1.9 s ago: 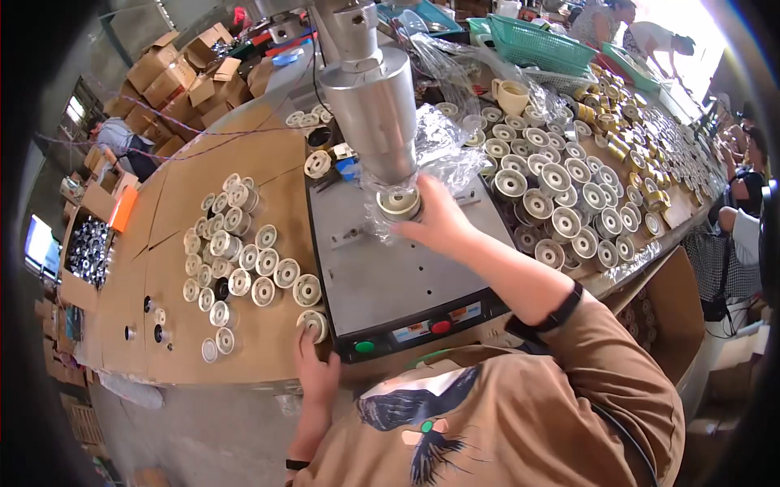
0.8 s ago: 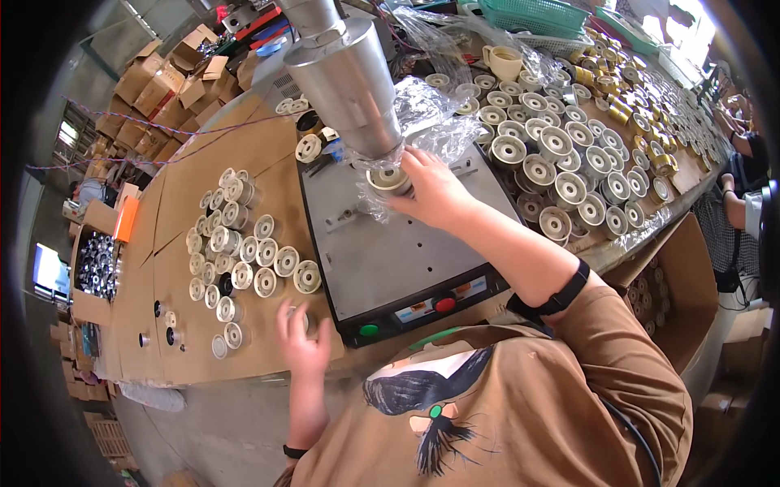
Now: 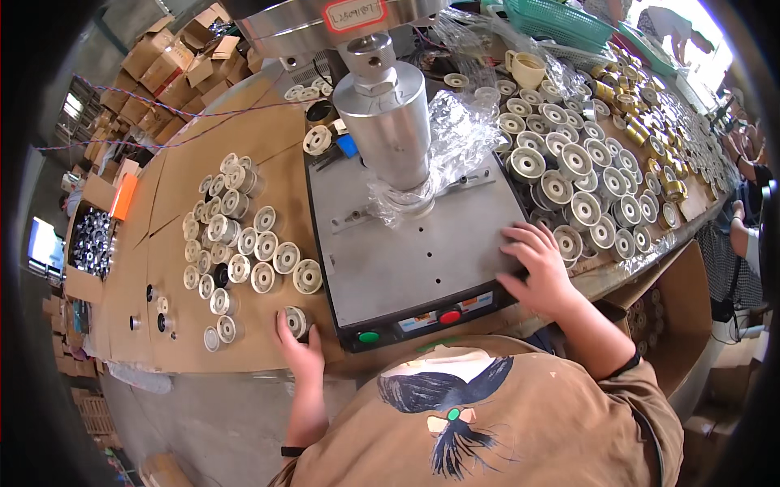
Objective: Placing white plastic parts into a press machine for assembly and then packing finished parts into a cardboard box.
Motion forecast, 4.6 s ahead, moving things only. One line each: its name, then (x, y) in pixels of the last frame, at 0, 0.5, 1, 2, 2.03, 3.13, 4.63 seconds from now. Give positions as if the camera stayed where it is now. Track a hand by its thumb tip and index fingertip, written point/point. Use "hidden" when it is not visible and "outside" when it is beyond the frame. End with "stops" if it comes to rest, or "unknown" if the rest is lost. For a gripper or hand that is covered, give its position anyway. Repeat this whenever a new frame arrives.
white plastic wheel: (406, 200) (416, 183) (570, 242) (576, 234) stops
white plastic wheel: (294, 321) (337, 225) (405, 176) (408, 200) (408, 200) hidden hidden
white plastic wheel: (307, 276) (307, 276) (307, 276) (309, 304) (304, 305) (397, 179) (619, 211)
white plastic wheel: (286, 257) (286, 257) (286, 257) (286, 257) (286, 257) (286, 257) (398, 183)
left hand: (313, 327)/(282, 311) (353, 240)/(320, 203) (403, 218)/(389, 168) (323, 318)/(308, 293) (321, 319)/(305, 294) (365, 326)/(341, 278) (406, 200)/(406, 156)
right hand: (507, 280)/(502, 236) (407, 198)/(438, 149) (560, 263)/(578, 233) (465, 236)/(466, 196) (450, 226)/(454, 180) (545, 281)/(536, 248) (598, 216)/(629, 199)

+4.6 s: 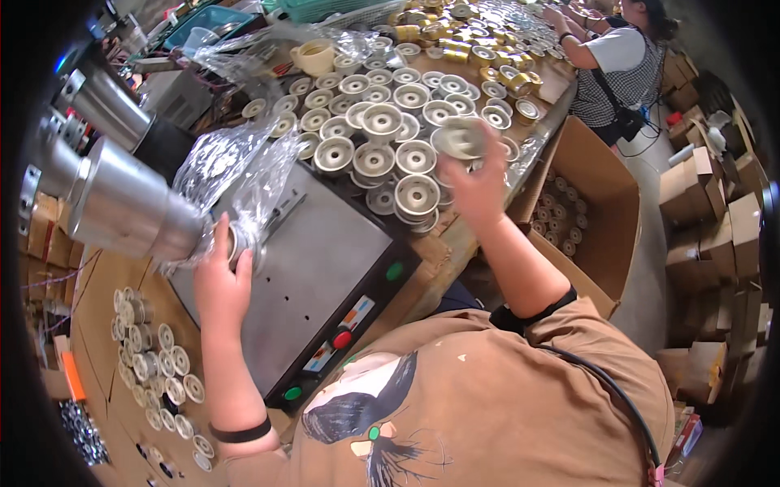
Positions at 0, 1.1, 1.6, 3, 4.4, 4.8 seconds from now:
white plastic wheel: (232, 243) (251, 251) (239, 235) hidden hidden hidden
white plastic wheel: (194, 388) (194, 388) (198, 352) (256, 245) hidden hidden
white plastic wheel: (179, 360) (179, 360) hidden (176, 356) (225, 259) (225, 259)
left hand: (245, 256)/(224, 215) (230, 384)/(199, 381) (214, 355)/(179, 347) (204, 351)/(172, 340) (297, 395)/(261, 344) (190, 365)/(159, 368)
right hand: (438, 159)/(465, 123) (384, 273)/(356, 245) (241, 261)/(236, 197) (394, 287)/(345, 251) (414, 278)/(362, 264) (403, 285)/(349, 258)

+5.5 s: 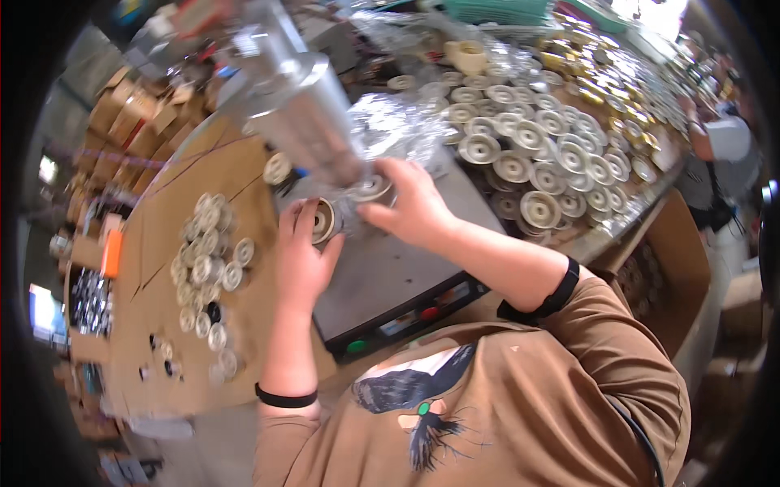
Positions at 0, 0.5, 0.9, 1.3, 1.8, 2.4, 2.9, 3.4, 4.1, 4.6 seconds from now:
white plastic wheel: (372, 186) (601, 134) hidden hidden hidden hidden hidden hidden hidden hidden
white plastic wheel: (319, 222) (358, 190) (350, 207) (350, 207) (350, 207) (543, 99) hidden hidden hidden hidden
white plastic wheel: (244, 252) (244, 252) (244, 252) (244, 252) (255, 267) (356, 197) (364, 202) (364, 202) (445, 165) hidden
white plastic wheel: (233, 275) (233, 275) (233, 275) (233, 275) (233, 275) (233, 275) (233, 275) (231, 282) (353, 194) (344, 196)
left hand: (337, 238)/(314, 199) (358, 230)/(330, 183) (347, 353)/(321, 298) (305, 298)/(271, 263) (272, 274)/(246, 257) (366, 218)/(359, 173) (360, 349)/(353, 293) (257, 289)/(228, 277) (361, 215)/(340, 186) (354, 357)/(345, 293)
right hand: (366, 212)/(377, 162) (587, 138)/(600, 130) (507, 262)/(473, 236) (500, 287)/(450, 257) (416, 234)/(408, 187) (533, 114)/(548, 86) (505, 271)/(462, 255) (486, 283)/(455, 245) (433, 191)/(445, 152) (499, 266)/(467, 249)

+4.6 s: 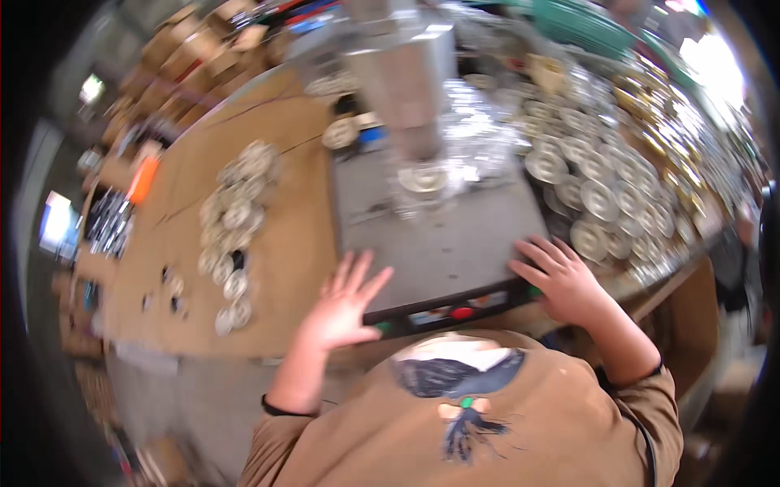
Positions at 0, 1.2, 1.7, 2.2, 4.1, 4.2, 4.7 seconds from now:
white plastic wheel: hidden (247, 214) (303, 240) (310, 243) stops
left hand: (376, 335)/(388, 270) (244, 212)/(243, 203) (299, 262)/(303, 253) (258, 147)/(251, 138) (346, 132)/(340, 128) (357, 124)/(351, 119) (318, 210)/(307, 190)

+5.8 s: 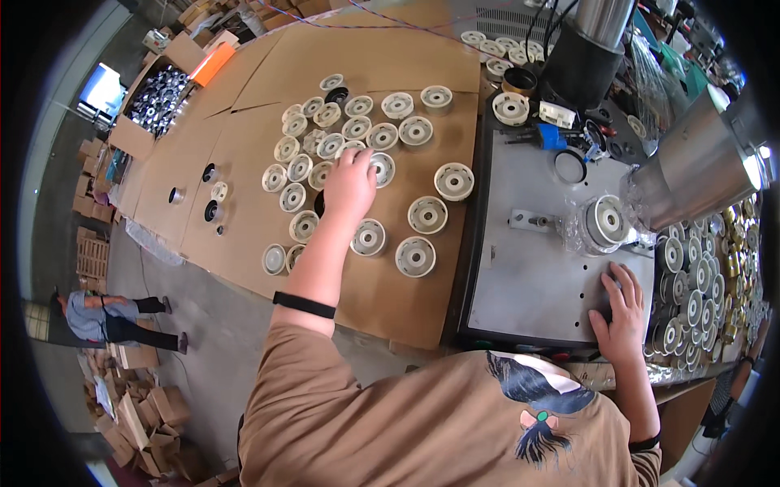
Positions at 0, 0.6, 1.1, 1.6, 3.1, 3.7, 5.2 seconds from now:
white plastic wheel: (379, 169) (403, 199) stops
black plastic wheel: (321, 203) (331, 200) (249, 215) (241, 221) stops
white plastic wheel: (296, 258) (296, 258) (296, 258) (338, 265) (378, 277) stops
white plastic wheel: (303, 226) (303, 226) (303, 226) (329, 228) (367, 234) stops
white plastic wheel: (331, 83) (331, 83) (331, 83) (331, 83) (331, 83) (331, 83) (364, 103)
left hand: (372, 170)/(370, 156) (334, 221)/(328, 218) (256, 225)/(253, 223) (328, 239)/(322, 216) (344, 163)/(329, 144) (340, 183)/(325, 150) (377, 115)/(375, 103)

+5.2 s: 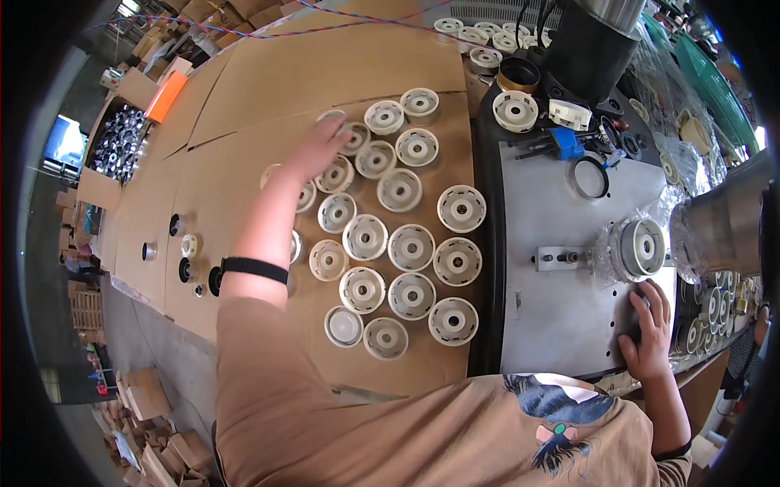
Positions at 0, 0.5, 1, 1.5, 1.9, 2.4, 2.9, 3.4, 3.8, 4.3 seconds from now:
cream plastic wheel: hidden (278, 175) (225, 181) hidden hidden hidden hidden hidden hidden hidden
white plastic wheel: hidden (239, 266) (239, 266) (239, 266) (254, 264) (280, 266) (266, 296) stops
white notched plastic wheel: (514, 111) (514, 111) (514, 111) (514, 111) (514, 111) (514, 111) (520, 108) (277, 184) (195, 182) (195, 182)
left hand: (348, 132)/(344, 116) (264, 192)/(255, 176) (235, 187)/(212, 174) (231, 271)/(221, 255) (257, 251)/(244, 237) (283, 261)/(261, 245) (524, 131)/(500, 82) (290, 188)/(260, 173) (258, 231)/(235, 220) (282, 224)/(274, 205)
right hand: (624, 341)/(636, 296) (630, 333)/(636, 289) (630, 328)/(638, 287) (629, 327)/(638, 285) (628, 327)/(635, 284) (620, 334)/(631, 290) (615, 339)/(629, 296) (618, 335)/(632, 293) (620, 336)/(631, 292) (501, 332)/(493, 284)

